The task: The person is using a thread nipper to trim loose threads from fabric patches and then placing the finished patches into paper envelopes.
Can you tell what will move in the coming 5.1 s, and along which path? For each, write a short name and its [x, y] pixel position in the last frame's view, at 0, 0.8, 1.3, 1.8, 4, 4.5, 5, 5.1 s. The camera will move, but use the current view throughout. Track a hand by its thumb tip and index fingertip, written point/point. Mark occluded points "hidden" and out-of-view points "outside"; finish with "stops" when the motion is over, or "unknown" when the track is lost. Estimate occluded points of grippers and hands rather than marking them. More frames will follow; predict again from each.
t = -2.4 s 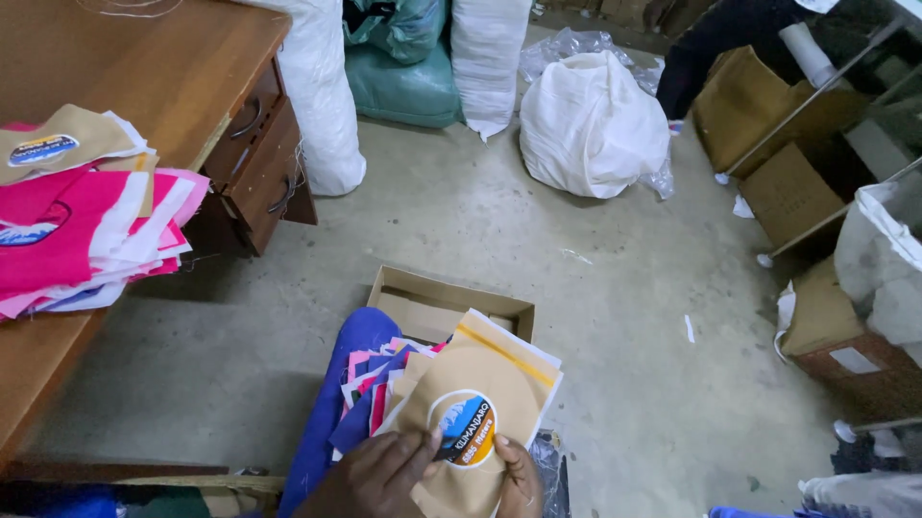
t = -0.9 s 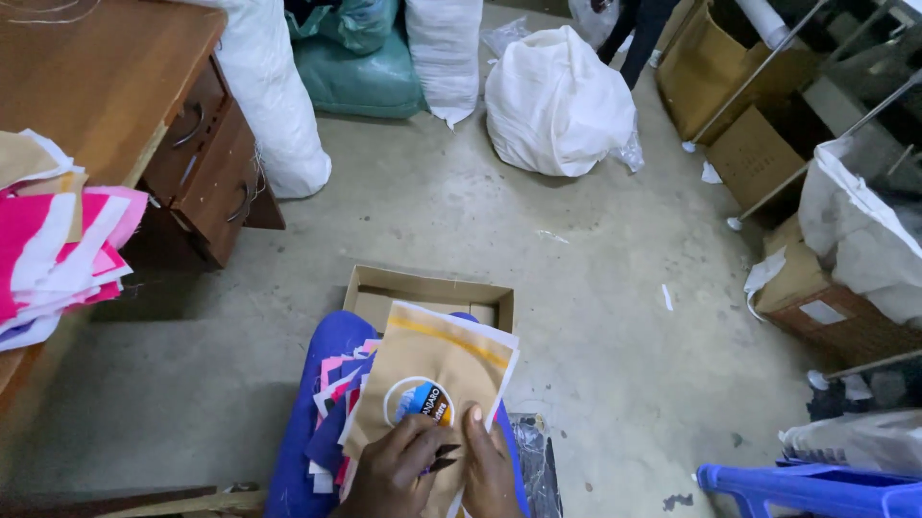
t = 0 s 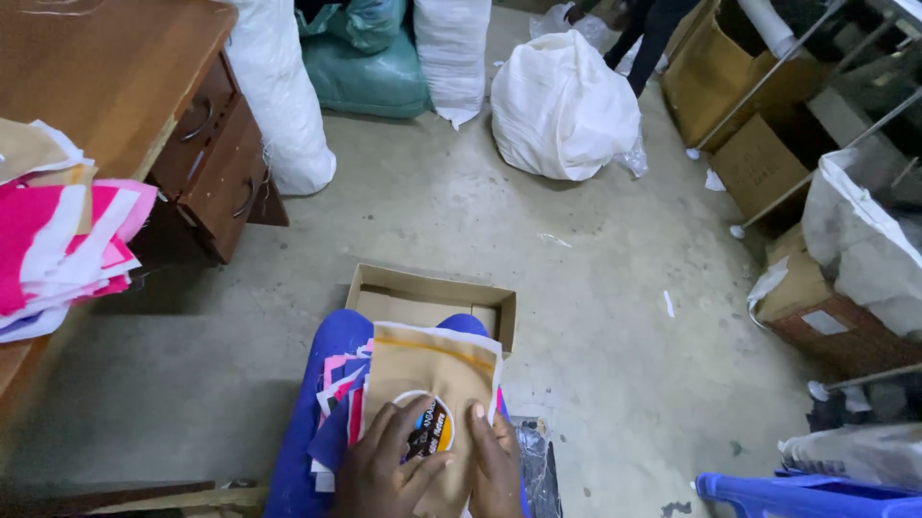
tan fabric patch with round logo and yellow stripe: [428, 417] [418, 404] [466, 401] [433, 414] hidden [458, 386] [440, 396] [449, 394]
purple thread nipper: hidden [436, 422] [429, 441] [422, 459] outside stops
purple lighter: hidden hidden hidden hidden hidden outside [409, 428] [404, 433]
left hand: [448, 460]/[430, 404] [439, 435]/[440, 414] [412, 447]/[438, 413] [411, 462]/[435, 419] outside [225, 404]/[226, 364] [409, 439]/[431, 437] [397, 423]/[411, 453]
right hand: [477, 411]/[453, 400] [456, 442]/[437, 429] [522, 405]/[507, 431] [491, 394]/[463, 394] unknown

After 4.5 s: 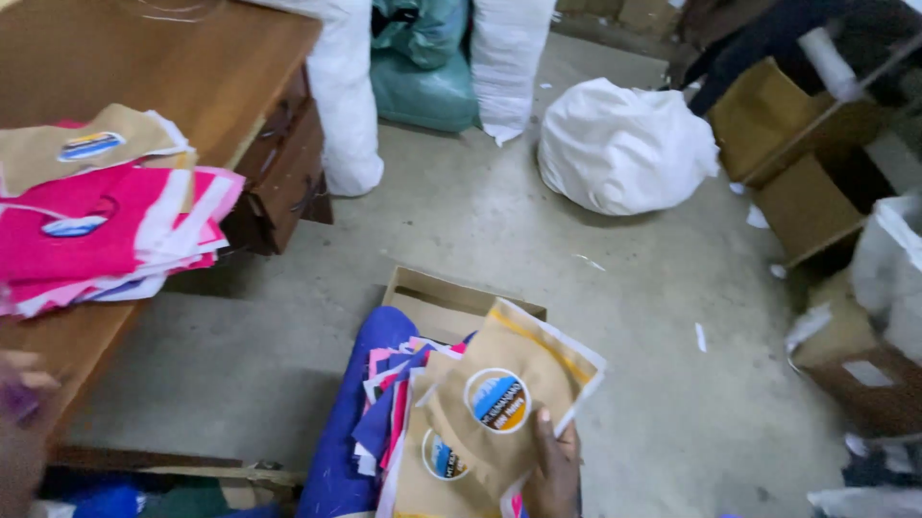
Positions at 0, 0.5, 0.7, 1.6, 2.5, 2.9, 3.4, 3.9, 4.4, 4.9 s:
tan fabric patch with round logo and yellow stripe: [501, 399] [488, 404] [497, 403] [487, 402] [469, 424] [491, 403] [479, 400] [476, 438] [440, 440] [435, 434]
purple lighter: [17, 397] [456, 432] [450, 437] hidden [441, 417] [451, 486] [409, 419] [416, 399] [399, 399] [0, 377]
left hand: [303, 386]/[299, 349] [457, 443]/[475, 444] [444, 426]/[453, 457] [466, 427]/[472, 448] [437, 400]/[449, 420] [443, 503]/[455, 510] [412, 451]/[420, 405] [433, 427]/[421, 385] [409, 418]/[398, 398] [99, 356]/[71, 337]
right hand: [545, 421]/[534, 407] [523, 435]/[514, 416] [528, 439]/[519, 422] [511, 447]/[505, 423] [493, 461]/[488, 435] [533, 419]/[518, 412] [520, 415]/[504, 399] [507, 428]/[509, 412] [516, 422]/[533, 398] [491, 410]/[522, 381]

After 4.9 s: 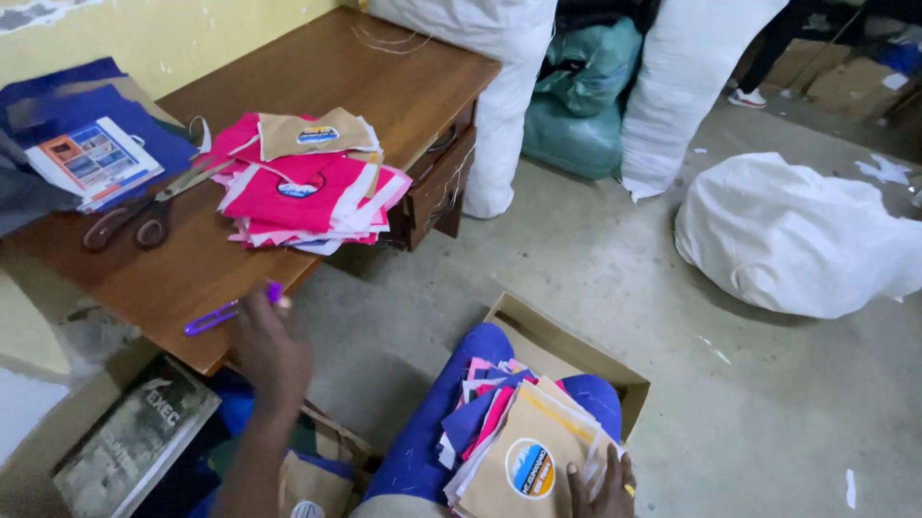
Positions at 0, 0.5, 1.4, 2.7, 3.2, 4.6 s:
tan fabric patch with round logo: [317, 134] [317, 134] [339, 136] [600, 426] [566, 464] [590, 493]
purple thread nipper: [240, 311] [240, 311] [319, 150] hidden hidden [496, 511]
purple lighter: [230, 309] [177, 287] [177, 287] hidden hidden hidden
left hand: [287, 312]/[275, 293] [233, 322]/[204, 297] [302, 148]/[301, 151] [498, 431]/[509, 406] [514, 449]/[522, 431] outside/[546, 512]
right hand: [573, 472]/[612, 453] [554, 464]/[579, 440] [575, 445]/[574, 435] [601, 494]/[613, 468] outside/[615, 484] [606, 501]/[606, 481]

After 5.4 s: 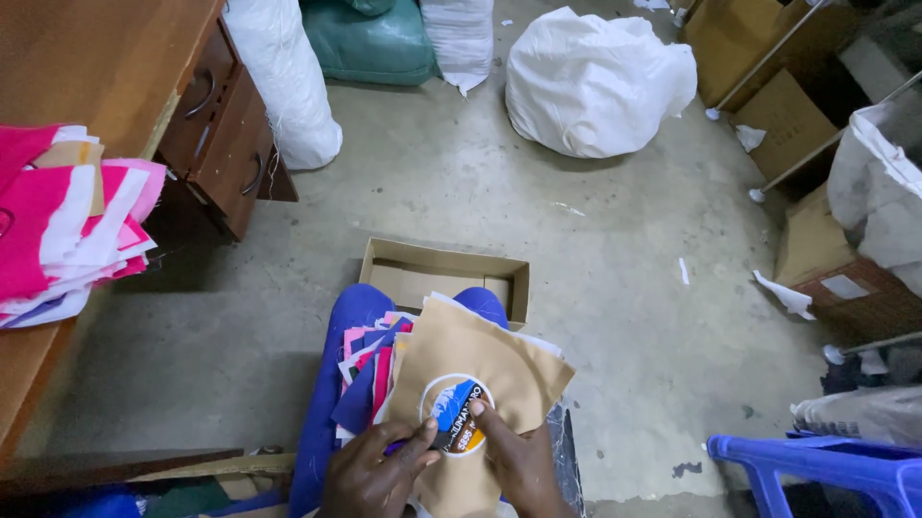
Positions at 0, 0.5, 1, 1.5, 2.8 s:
left hand: [430, 458]/[431, 429] [429, 466]/[430, 432] [429, 470]/[434, 433] stops

